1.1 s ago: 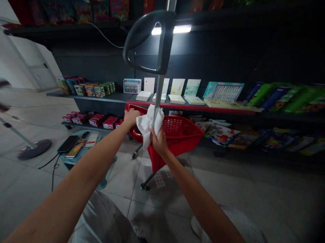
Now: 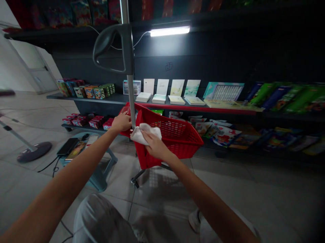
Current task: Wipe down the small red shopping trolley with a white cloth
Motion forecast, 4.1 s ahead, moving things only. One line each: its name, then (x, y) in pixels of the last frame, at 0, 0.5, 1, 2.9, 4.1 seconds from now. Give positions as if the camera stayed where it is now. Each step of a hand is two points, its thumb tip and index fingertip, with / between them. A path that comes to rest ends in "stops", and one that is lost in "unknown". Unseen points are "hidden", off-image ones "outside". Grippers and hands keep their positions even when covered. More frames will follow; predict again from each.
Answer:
white cloth: (145, 134) (141, 135) (186, 144) (190, 144) (180, 140)
left hand: (134, 122)/(132, 122) (133, 121)/(133, 122) (131, 121)/(130, 120) (131, 117)/(129, 115) (139, 139)/(142, 129)
right hand: (145, 143)/(142, 128) (141, 136)/(143, 132) (184, 144)/(184, 143) (190, 144)/(187, 143) (180, 141)/(180, 140)

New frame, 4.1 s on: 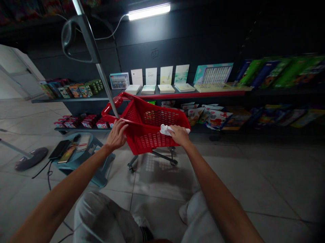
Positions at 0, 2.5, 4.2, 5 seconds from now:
small red shopping trolley: (151, 126) (164, 123) (162, 123) (161, 124)
white cloth: (169, 130) (144, 140) hidden (198, 135)
left hand: (126, 134)/(128, 124) (152, 127)/(141, 125) (154, 125)/(146, 123) (154, 125)/(145, 122)
right hand: (168, 130)/(168, 129) (144, 139)/(147, 136) unknown

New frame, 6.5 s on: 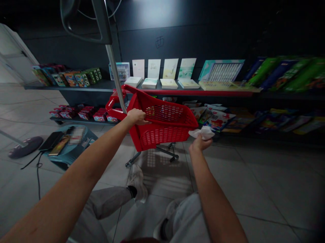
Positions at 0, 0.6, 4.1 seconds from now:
small red shopping trolley: (158, 123) (155, 124) (142, 132)
white cloth: (202, 133) (172, 126) hidden
left hand: (152, 124)/(142, 120) (145, 123)/(135, 123) (124, 124)/(124, 126)
right hand: (198, 133)/(205, 132) (176, 131)/(172, 127) unknown

